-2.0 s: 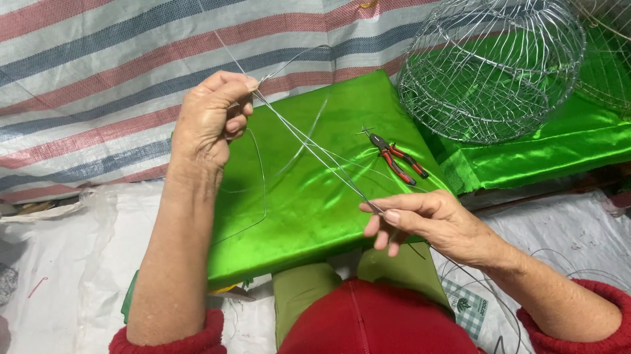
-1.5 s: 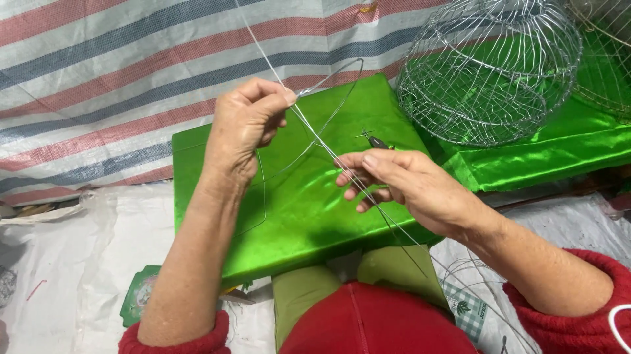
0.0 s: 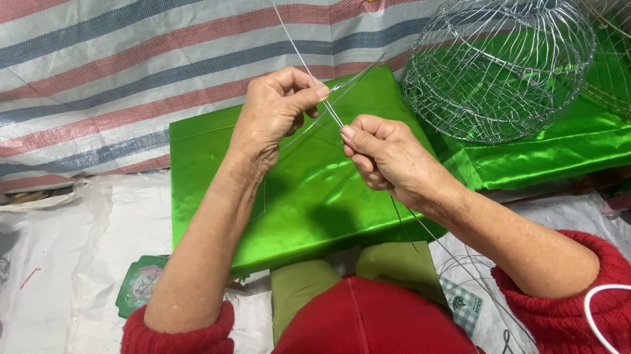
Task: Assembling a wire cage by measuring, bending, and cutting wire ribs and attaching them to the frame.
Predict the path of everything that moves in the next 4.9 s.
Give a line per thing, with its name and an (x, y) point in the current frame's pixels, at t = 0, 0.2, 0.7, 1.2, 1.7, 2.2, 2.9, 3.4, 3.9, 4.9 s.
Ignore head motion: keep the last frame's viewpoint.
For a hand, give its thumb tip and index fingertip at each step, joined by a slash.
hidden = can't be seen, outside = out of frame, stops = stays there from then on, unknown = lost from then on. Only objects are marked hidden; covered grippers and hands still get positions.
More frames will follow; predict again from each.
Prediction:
wire ring frame with attached ribs: (317, 113) (315, 109) (290, 95) (284, 89) (284, 94) (279, 94) (277, 97) (276, 89) (267, 86) (247, 80)
long silver wire rib: (330, 110) (320, 109) (311, 94) (307, 97) (310, 101) (312, 104) (314, 131) (304, 117) (306, 101) (330, 81)
red-handled pliers: (394, 148) (394, 148) (394, 148) (394, 148) (394, 148) (394, 148) (394, 148) (391, 147) (441, 159) (398, 204)
left hand: (328, 89)/(320, 90) (314, 86)/(305, 91) (289, 121)/(279, 117) (373, 188)/(359, 169) (368, 196)/(374, 193) (367, 203)/(381, 215) (343, 181)/(355, 187) (330, 155)/(342, 160) (330, 132)/(343, 133) (363, 113)/(374, 119)
right hand: (343, 126)/(348, 148) (327, 123)/(335, 143) (312, 99)/(319, 116) (303, 90)/(304, 109) (300, 89)/(307, 105) (298, 82)/(305, 96) (357, 104)/(349, 107) (394, 171)/(405, 148) (444, 165)/(439, 174) (384, 237)/(376, 228)

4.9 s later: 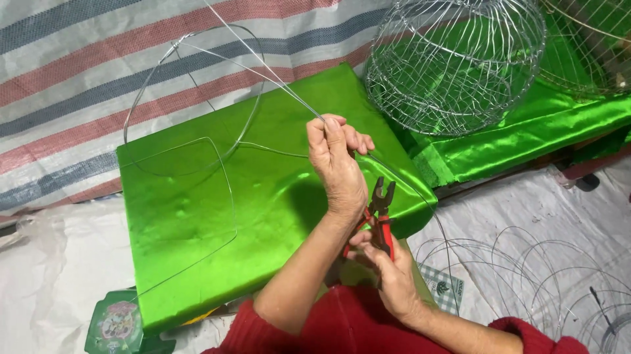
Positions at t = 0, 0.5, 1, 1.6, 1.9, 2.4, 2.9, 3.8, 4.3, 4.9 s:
wire ring frame with attached ribs: (194, 98) (197, 109) (196, 105) (194, 110) (209, 99) (233, 92) (247, 93) (239, 95) (237, 96) (181, 164)
long silver wire rib: (291, 91) (306, 99) (315, 103) (300, 99) (312, 100) (319, 104) (320, 122) (320, 131) (327, 124) (314, 137)
red-handled pliers: (380, 218) (391, 204) (392, 198) (405, 225) (422, 136) (390, 144) (390, 154) (379, 158) (372, 160) (356, 150)
left hand: (331, 123)/(343, 128) (340, 126)/(352, 134) (348, 130)/(360, 135) (334, 123)/(346, 127) (349, 130)/(361, 135) (350, 137)/(363, 144) (351, 155)/(358, 154) (393, 221)/(394, 224) (420, 243)/(423, 247) (411, 247)/(412, 251)
right hand: (368, 245)/(358, 237) (379, 232)/(373, 211) (379, 227)/(373, 208) (389, 243)/(385, 229) (397, 173)/(398, 151) (378, 190)/(382, 173) (374, 199)/(378, 176) (369, 200)/(364, 177) (379, 194)/(366, 173) (346, 184)/(343, 170)

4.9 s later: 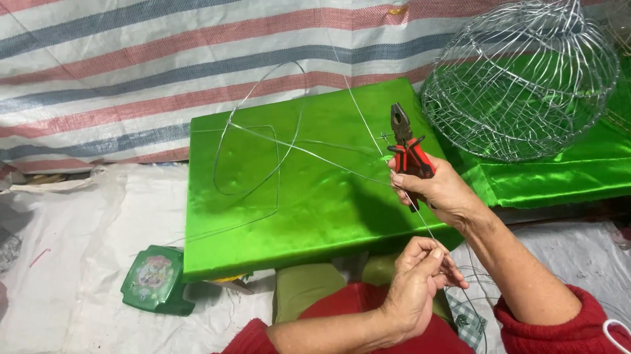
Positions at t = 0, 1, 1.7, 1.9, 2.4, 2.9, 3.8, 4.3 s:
wire ring frame with attached ribs: (260, 130) (287, 171) stops
long silver wire rib: (370, 133) (401, 160) (360, 150) (354, 148) (348, 149) (337, 154) (347, 113) (381, 100)
red-handled pliers: (407, 148) (462, 138) (441, 192) (429, 193) (416, 196) (416, 185) (406, 166) (411, 162)
left hand: (443, 250)/(442, 255) (423, 198)/(426, 197) (400, 206)/(406, 206) (394, 204)/(400, 204) (386, 207)/(391, 207) (370, 202)/(373, 201) (355, 160)/(360, 156) (374, 169)/(378, 169)
right hand: (391, 179)/(390, 167) (450, 155)/(449, 150) (447, 208)/(449, 223) (437, 210)/(435, 220) (425, 212)/(418, 218) (424, 201)/(421, 205) (431, 185)/(400, 166) (432, 177)/(420, 135)

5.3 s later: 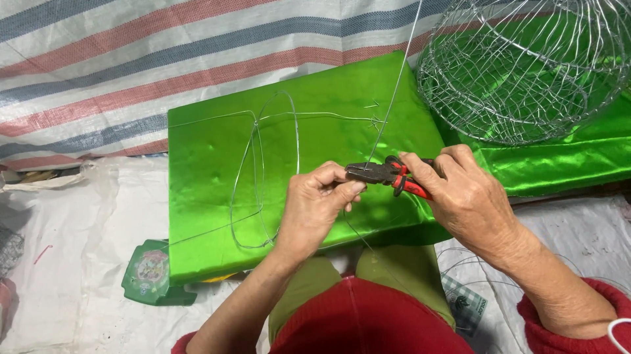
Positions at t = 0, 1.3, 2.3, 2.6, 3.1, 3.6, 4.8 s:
long silver wire rib: (396, 88) (421, 102) (427, 92) (435, 98) (452, 102) (435, 105) (431, 96)
red-handled pliers: (392, 176) (401, 190) (397, 220) (409, 217) (414, 210) (398, 216) (599, 177)
left hand: (361, 186)/(359, 189) (360, 207)/(363, 212) (366, 230)/(404, 174) (388, 222)/(415, 172) (391, 211)/(395, 215) (374, 215)/(380, 220) (382, 195)/(386, 200)
right hand: (424, 170)/(405, 153) (438, 204)/(421, 170) (407, 235)/(406, 218) (412, 234)/(410, 227) (416, 228)/(417, 225) (401, 236)/(406, 242) (560, 189)/(584, 179)

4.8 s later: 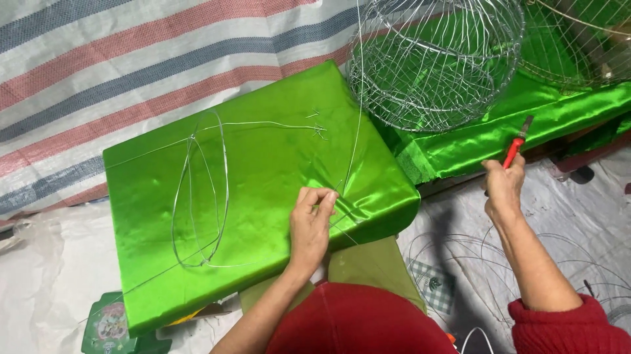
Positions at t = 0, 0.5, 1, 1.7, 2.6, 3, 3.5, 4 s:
wire ring frame with attached ribs: (200, 189) (200, 189) (200, 189) (200, 189) (200, 189) (200, 189) (162, 169) outside
long silver wire rib: (361, 103) (361, 103) (361, 103) (361, 103) (361, 103) (361, 103) (361, 103) (375, 51)
red-handled pliers: (516, 146) (507, 121) (428, 165) (382, 173) stops
silver supply wire length: (345, 234) (344, 232) (344, 229) (389, 245) (435, 223) (443, 217) (439, 210) hidden
left hand: (331, 197)/(337, 201) (321, 191)/(326, 190) (313, 185)/(318, 186) (352, 154)/(359, 157) (246, 295)/(245, 289) (229, 253)/(214, 235) (178, 224)/(183, 221) (25, 244)/(38, 235)
right hand: (488, 162)/(506, 149) (491, 138)/(514, 128) (427, 184)/(440, 155) (379, 227)/(367, 223) (444, 187)/(438, 188) (454, 183)/(453, 187) (404, 141)/(398, 128) (377, 105)/(370, 102)

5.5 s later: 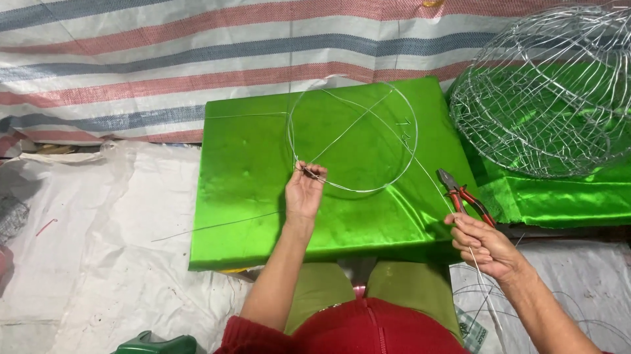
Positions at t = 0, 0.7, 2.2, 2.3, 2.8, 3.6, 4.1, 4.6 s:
wire ring frame with attached ribs: (352, 136) (364, 150) (365, 139) (365, 139) (365, 139) (401, 125) (407, 132) (373, 143)
long silver wire rib: (419, 165) (418, 187) (412, 172) (414, 171) (421, 172) (399, 144) (419, 149) (374, 154)
left hand: (300, 167)/(301, 164) (306, 172)/(312, 165) (322, 189)/(317, 195) (297, 184)/(275, 179) (309, 182)/(314, 174) (323, 140)/(325, 128) (327, 123)/(319, 113) (291, 140)/(292, 143)
right hand: (458, 222)/(443, 219) (493, 242)/(472, 225) (521, 250)/(517, 229) (499, 233)/(493, 215) (473, 191)/(459, 185) (455, 158)/(464, 161) (472, 159)/(479, 156) (451, 154)/(454, 146)

